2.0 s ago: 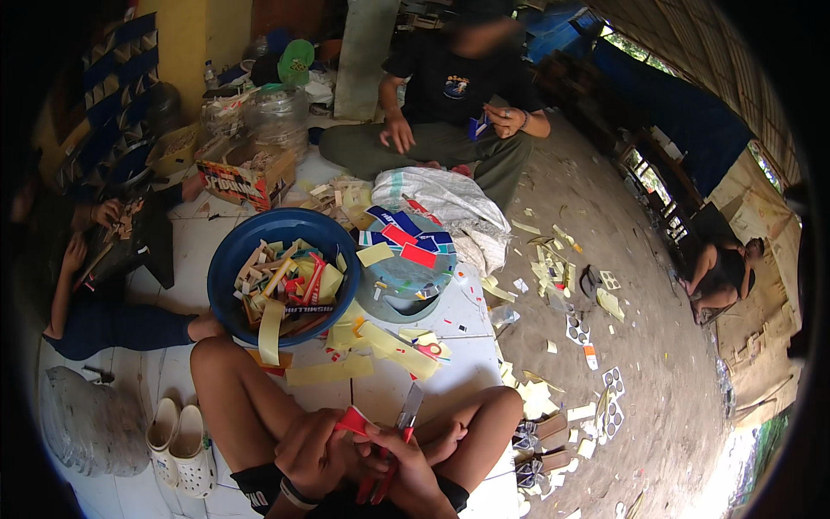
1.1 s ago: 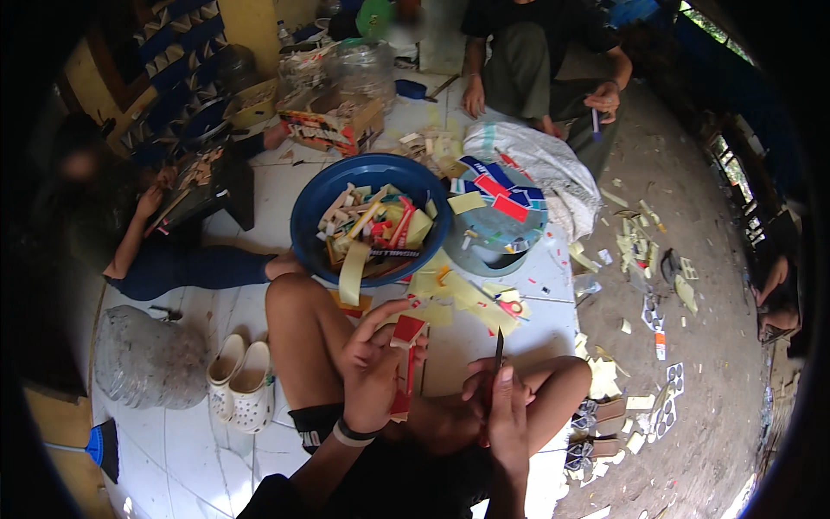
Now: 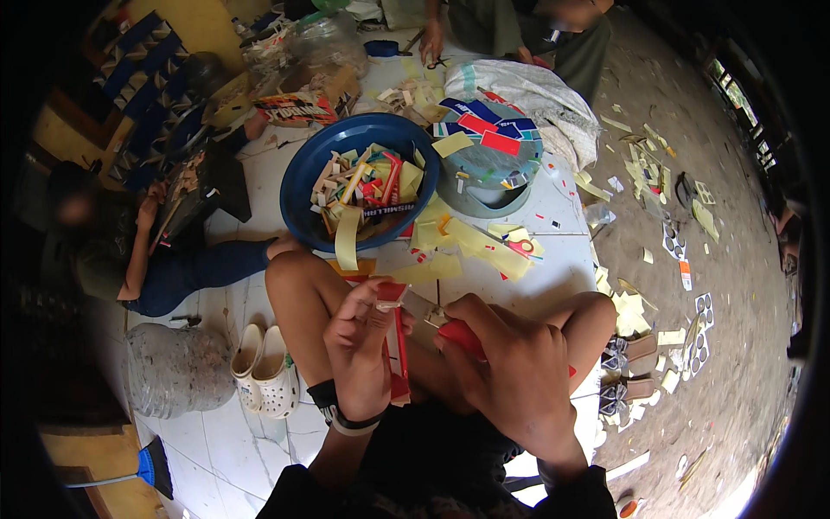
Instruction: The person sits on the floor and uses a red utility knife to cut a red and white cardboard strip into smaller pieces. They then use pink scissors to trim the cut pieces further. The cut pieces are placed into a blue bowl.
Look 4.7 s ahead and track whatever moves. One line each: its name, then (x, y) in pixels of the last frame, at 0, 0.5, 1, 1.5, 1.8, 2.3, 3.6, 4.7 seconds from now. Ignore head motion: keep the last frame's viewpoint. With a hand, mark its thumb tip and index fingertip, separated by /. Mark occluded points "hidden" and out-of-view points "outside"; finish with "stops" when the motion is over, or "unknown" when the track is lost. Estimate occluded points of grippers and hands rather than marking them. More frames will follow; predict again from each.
red utility knife: (459, 336) (515, 312) (490, 309) (486, 317) (489, 319) (478, 346) (505, 326) (492, 347)
red and white BISMILLAH strip: (394, 344) (404, 346) (423, 357) (427, 357) (430, 357) (415, 356) (424, 363) (439, 361)
left hand: (385, 303)/(388, 281) (385, 297)/(395, 282) (405, 313)/(413, 288) (410, 315)/(412, 287) (410, 316)/(415, 290) (400, 319)/(400, 292) (411, 323)/(412, 298) (426, 353)/(422, 312)
right hand: (452, 343)/(462, 321) (470, 310)/(479, 284) (435, 301)/(437, 294) (435, 304)/(439, 299) (436, 305)/(439, 297) (458, 341)/(465, 319) (451, 322)/(455, 308) (445, 330)/(446, 328)

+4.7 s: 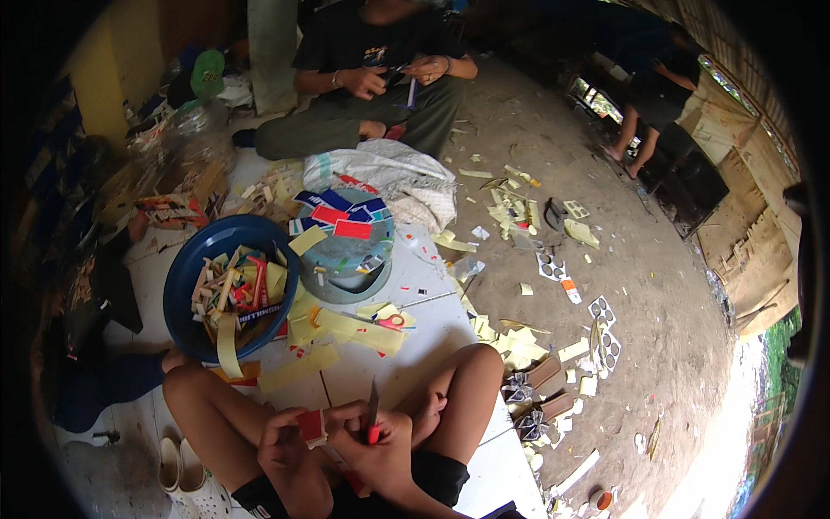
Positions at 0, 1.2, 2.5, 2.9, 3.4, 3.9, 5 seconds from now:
red utility knife: (373, 427) (370, 441) (406, 434) (402, 438) (381, 423) (388, 419) (389, 444)
red and white BISMILLAH strip: (329, 450) (321, 433) (354, 424) (308, 421) (291, 397) (293, 368) (294, 393)
left hand: (316, 445)/(301, 411) (320, 436)/(309, 413) (335, 422)/(330, 404) (292, 420)/(278, 409) (292, 423)/(270, 406) (295, 427)/(289, 400) (322, 440)/(315, 433)
right hand: (326, 422)/(326, 420) (336, 442)/(335, 412) (368, 432)/(355, 410) (390, 431)/(366, 402) (330, 427)/(336, 417) (327, 424)/(333, 414) (333, 448)/(338, 438)

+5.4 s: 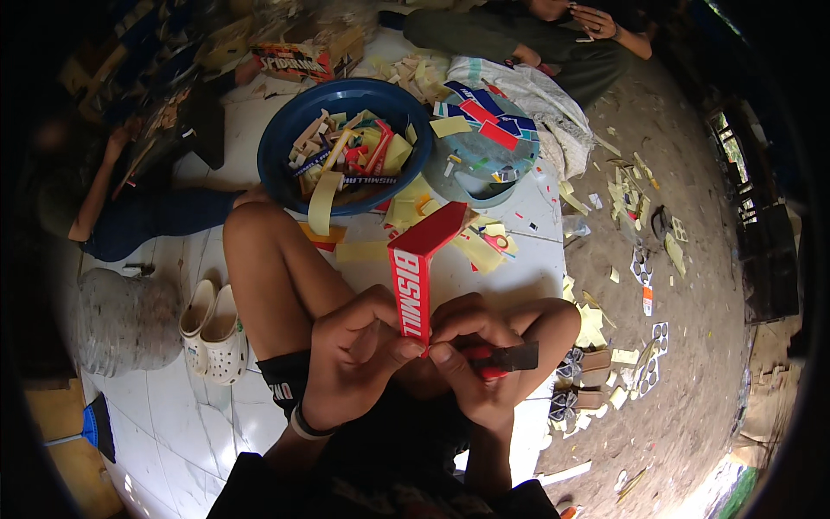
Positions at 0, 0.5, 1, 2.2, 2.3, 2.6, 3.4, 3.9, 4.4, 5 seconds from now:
red utility knife: (493, 363) (504, 353) (516, 336) hidden hidden (420, 331) (498, 312) (519, 292) stops
red and white BISMILLAH strip: (414, 283) (408, 308) (466, 353) (366, 319) (370, 318) (389, 327) (365, 250) (460, 308) (496, 347) (532, 337)
left hand: (421, 345)/(414, 332) (410, 365)/(404, 338) (414, 352)/(433, 318) (396, 298)/(365, 251) (401, 299)/(367, 250) (401, 304)/(370, 257) (377, 271)/(372, 249) (449, 335)/(452, 312) (478, 354)/(487, 324) (493, 372)/(490, 353)
right hand: (427, 349)/(435, 340) (411, 363)/(418, 319) (424, 345)/(433, 323) (417, 346)/(418, 325) (419, 346)/(419, 325) (419, 333)/(413, 320) (475, 312)/(483, 305) (451, 340)/(457, 319) (479, 349)/(489, 332) (501, 345)/(506, 331)

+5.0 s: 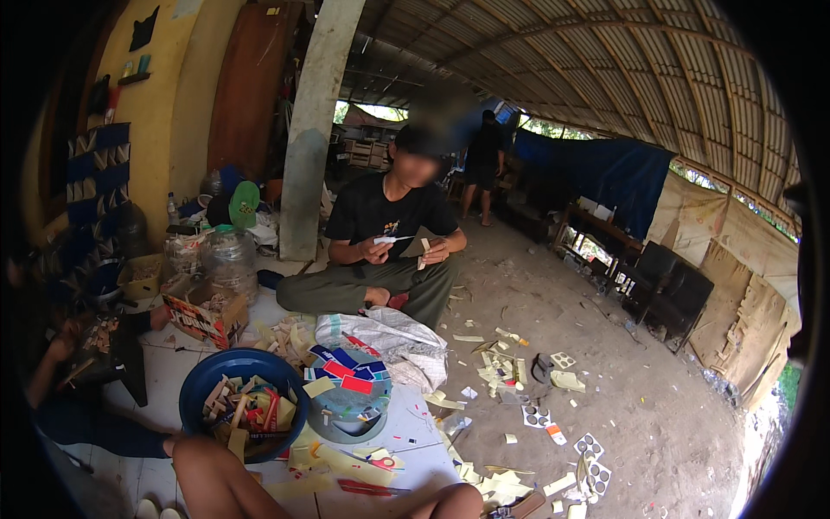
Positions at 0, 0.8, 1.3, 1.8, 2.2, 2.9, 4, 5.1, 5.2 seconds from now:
red and white BISMILLAH strip: (417, 514) (444, 488) (441, 450) (455, 443) (422, 428) (409, 428) (380, 428) (375, 405) (377, 410)
left hand: outside (404, 493)/(420, 465) (399, 458)/(416, 412) (422, 447)/(422, 416) (385, 426)/(386, 403) (378, 432)/(385, 409) (375, 440)/(377, 415) (369, 424)/(365, 405) (372, 425)/(367, 405)
right hand: outside (403, 485)/(402, 476) (400, 439)/(391, 431) (409, 443)/(410, 427) (382, 428)/(375, 411) (370, 434)/(367, 420) (355, 443)/(349, 434) (361, 440)/(364, 429) (364, 440)/(364, 429)

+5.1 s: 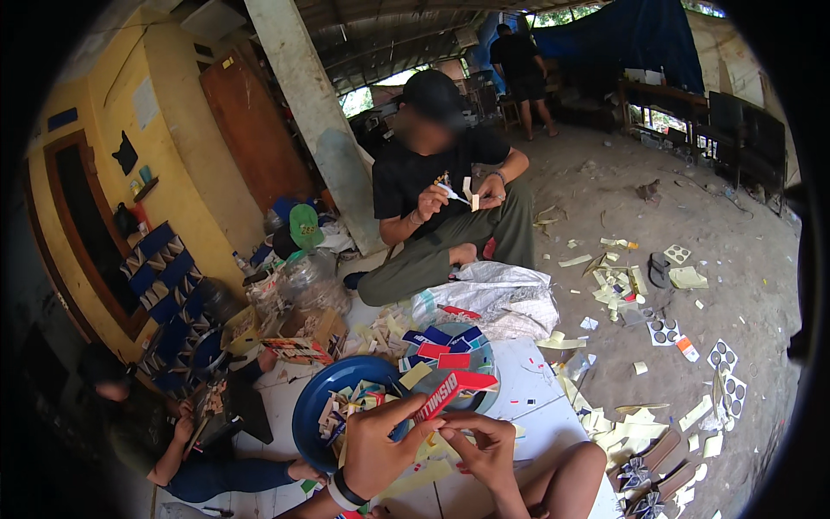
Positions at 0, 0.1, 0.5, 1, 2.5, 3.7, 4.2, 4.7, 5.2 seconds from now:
red and white BISMILLAH strip: (445, 394) (448, 399) (475, 438) (344, 371) (435, 393) (502, 410) (501, 427) (500, 443) (502, 465)
left hand: (435, 420)/(427, 400) (438, 421)/(428, 400) (441, 437)/(451, 413) (389, 398)/(376, 374) (447, 421)/(448, 416) (482, 422)/(473, 423) (505, 407)/(504, 412) (472, 413)/(472, 407) (479, 425)/(479, 423)
right hand: (442, 434)/(442, 421) (445, 432)/(443, 420) (457, 430)/(451, 404) (505, 414)/(486, 397) (468, 444)/(466, 443) (522, 398)/(508, 397) (521, 405)/(521, 409) (524, 402)/(525, 397) (527, 405)/(527, 401)

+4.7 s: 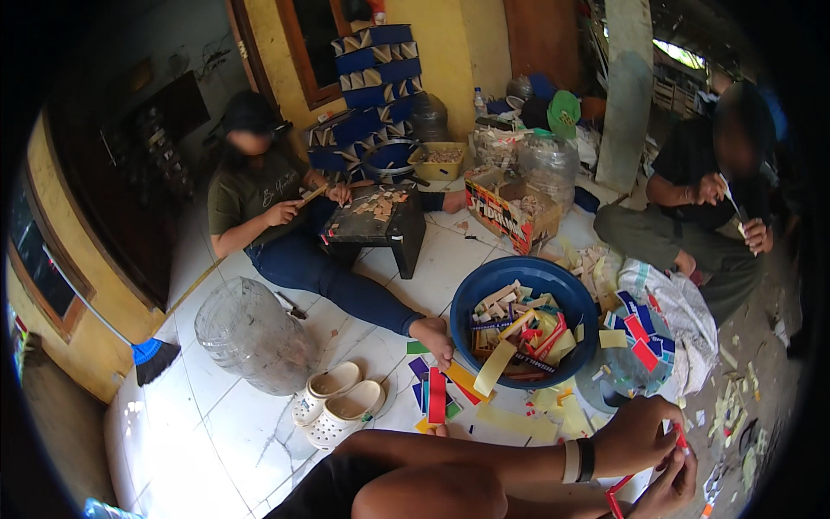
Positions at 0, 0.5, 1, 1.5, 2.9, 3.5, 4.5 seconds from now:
red and white BISMILLAH strip: (645, 470) (631, 490) (607, 492) (625, 390) (664, 415) (649, 376) (640, 388)
red rectangular sticker piece: (645, 356) (645, 356) (645, 356) (645, 356) (645, 356) (643, 351) (670, 421)
left hand: (672, 434)/(672, 428) (669, 450)/(664, 445) (649, 448)/(647, 446) (647, 352)/(645, 350) (655, 424)/(661, 417) (671, 347)/(658, 353) (651, 407)/(649, 398)
right hand: (679, 451)/(678, 446) (679, 456)/(679, 451) (664, 459)/(670, 445) (630, 480)/(652, 436) (669, 423)/(657, 407) (647, 353)/(655, 345) (686, 422)/(681, 415)

